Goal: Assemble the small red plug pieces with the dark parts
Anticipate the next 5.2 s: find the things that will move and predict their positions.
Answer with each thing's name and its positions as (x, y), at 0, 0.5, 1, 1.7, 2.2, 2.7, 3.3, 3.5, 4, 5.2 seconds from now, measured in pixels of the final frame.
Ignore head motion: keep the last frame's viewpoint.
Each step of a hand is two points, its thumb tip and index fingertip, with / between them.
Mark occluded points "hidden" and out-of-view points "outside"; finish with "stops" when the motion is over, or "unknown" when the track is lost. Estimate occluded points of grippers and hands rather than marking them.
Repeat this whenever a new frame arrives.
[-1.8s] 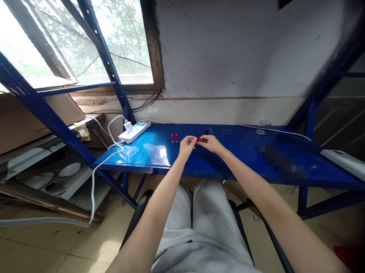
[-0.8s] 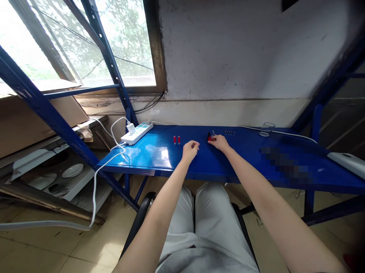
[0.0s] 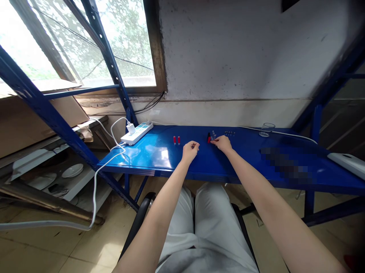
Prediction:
red plug sleeve: (179, 140) (179, 140) (179, 140) (179, 140) (197, 133) (199, 143) (199, 143) (197, 141) (193, 141) (207, 142)
metal plug insert: hidden hidden hidden hidden hidden hidden hidden hidden (198, 142) (214, 143)
left hand: (198, 144)/(200, 146) (181, 124)/(183, 126) (180, 137)/(179, 134) (178, 138)/(179, 139) (195, 134)/(195, 132) (198, 142)/(198, 141) (197, 142)/(197, 142) (194, 139)/(195, 141) (190, 137)/(192, 139) (209, 144)/(208, 144)
right hand: (211, 141)/(213, 144) (210, 142)/(213, 144) (217, 131)/(217, 132) (212, 137)/(210, 135) (207, 139)/(206, 138) (204, 141)/(203, 143) (203, 141)/(204, 147) (204, 141)/(205, 146) (200, 145)/(201, 144) (216, 144)/(216, 145)

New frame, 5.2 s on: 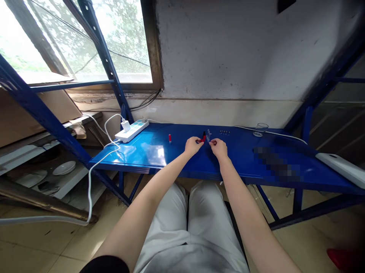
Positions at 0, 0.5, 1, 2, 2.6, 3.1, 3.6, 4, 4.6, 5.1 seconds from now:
red plug sleeve: (170, 137) (170, 137) (170, 137) (170, 139) (186, 134) (191, 141) (191, 141) (190, 141) (189, 143) (183, 137)
left hand: (204, 143)/(203, 142) (206, 143)/(204, 143) (206, 142)/(203, 143) (170, 136)/(171, 136) (184, 135)/(184, 133) (189, 141)/(189, 140) (189, 140)/(190, 141) (187, 139)/(188, 141) (190, 142)/(190, 140) (183, 136)/(183, 137)
right hand: (210, 143)/(211, 144) (209, 142)/(210, 146) (208, 143)/(209, 144) (211, 138)/(209, 135) (200, 140)/(198, 137) (197, 141)/(196, 144) (196, 142)/(195, 145) (195, 143)/(194, 140) (194, 145)/(192, 143) (199, 142)/(197, 140)

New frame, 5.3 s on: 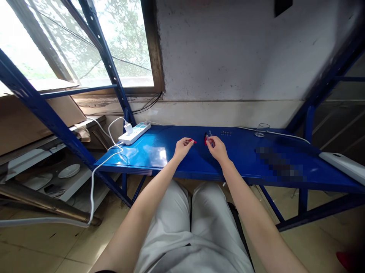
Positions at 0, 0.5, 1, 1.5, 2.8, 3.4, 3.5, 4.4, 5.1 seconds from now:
red plug sleeve: (193, 142) (205, 142) (207, 143) (207, 143) (181, 140) (183, 140) (183, 140) (186, 143) (183, 141)
metal plug insert: (207, 137) (211, 144) (212, 144) (212, 144) (188, 142) (188, 142) (188, 143) hidden hidden
left hand: (194, 141)/(193, 141) (208, 144)/(206, 145) (208, 147)/(205, 147) (207, 145)/(209, 142) (178, 139)/(177, 140) (179, 140)/(179, 140) (180, 140)/(179, 140) (185, 143)/(184, 142) (187, 143)/(186, 145)
right hand: (208, 141)/(207, 141) (212, 146)/(213, 147) (213, 147)/(213, 147) (213, 147)/(213, 148) (191, 144)/(191, 146) (192, 144)/(191, 146) (192, 144)/(191, 146) (191, 145)/(191, 146) (188, 145)/(187, 145)

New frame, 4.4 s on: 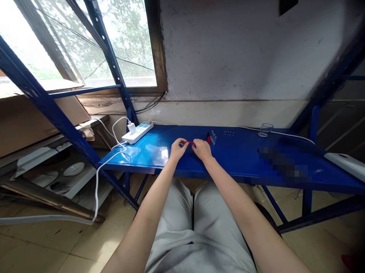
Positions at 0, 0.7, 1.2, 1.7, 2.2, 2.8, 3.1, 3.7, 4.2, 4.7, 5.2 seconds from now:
red plug sleeve: (209, 142) (209, 142) (209, 142) (209, 142) (209, 142) (207, 142) (207, 142) (203, 131) (202, 133) (200, 133) (193, 134)
red plug sleeve: (189, 143) (185, 140) (172, 138) stops
metal plug insert: (214, 140) (214, 140) (214, 140) (214, 140) (214, 140) (214, 142) (213, 142) (207, 134) (206, 135) hidden hidden
left hand: (188, 143)/(187, 142) (190, 143)/(189, 145) (174, 141)/(173, 143) (175, 143)/(172, 143) (202, 145)/(205, 136) (208, 142)/(210, 140) (205, 142)/(206, 142) (200, 130)/(199, 129) (199, 134)/(198, 133) (200, 133)/(200, 132) (165, 132)/(167, 134)
right hand: (194, 144)/(193, 145) (190, 144)/(190, 144) (191, 143)/(190, 143) (202, 140)/(199, 141) (217, 146)/(218, 145) (213, 144)/(215, 144) (213, 144)/(215, 145) (207, 138)/(208, 140) (211, 137)/(209, 140) (202, 136)/(201, 138) (190, 140)/(191, 140)

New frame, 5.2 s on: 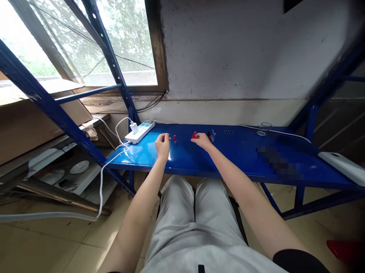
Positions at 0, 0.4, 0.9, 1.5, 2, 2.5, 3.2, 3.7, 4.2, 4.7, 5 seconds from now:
red plug sleeve: (209, 138) (209, 138) (209, 138) (209, 138) (207, 138) (206, 138) (205, 139) (204, 138) (205, 139) (200, 137) (190, 138)
red plug sleeve: (194, 135) (182, 139) (179, 138) stops
left hand: (167, 134)/(169, 135) (166, 142)/(168, 144) (167, 142)/(169, 144) (196, 144)/(198, 137) (208, 141)/(211, 134) (206, 138)/(206, 136) (203, 139)/(203, 138) (202, 138)/(202, 136) (206, 139)/(206, 138) (184, 135)/(186, 137) (170, 137)/(174, 140)
right hand: (191, 140)/(192, 140) (181, 143)/(181, 143) (178, 143)/(179, 142) (210, 139)/(210, 141) (214, 143)/(216, 141) (212, 140)/(214, 141) (210, 142)/(210, 145) (210, 143)/(210, 145) (208, 141)/(209, 143) (198, 141)/(199, 142) (189, 142)/(190, 142)

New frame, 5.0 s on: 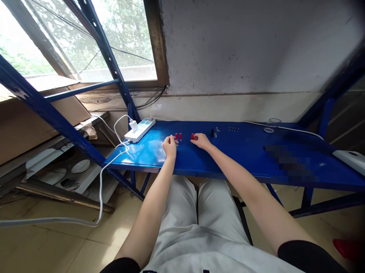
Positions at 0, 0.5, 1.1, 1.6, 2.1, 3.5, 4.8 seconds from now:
red plug sleeve: (193, 136) (185, 138) stops
black plug sleeve: (213, 133) (213, 133) (213, 133) (213, 133) (213, 134) (207, 135) (190, 138)
left hand: (171, 135)/(175, 139) (172, 137)/(176, 140) (185, 139)/(187, 142) (208, 140)/(211, 129) (211, 136)/(214, 132) (206, 135)/(207, 134) (177, 134)/(181, 137)
right hand: (191, 141)/(192, 141) (185, 141)/(186, 141) (194, 142)/(194, 142) (221, 140)/(222, 139) (217, 139)/(218, 138) (211, 138)/(211, 139) (189, 141)/(190, 141)

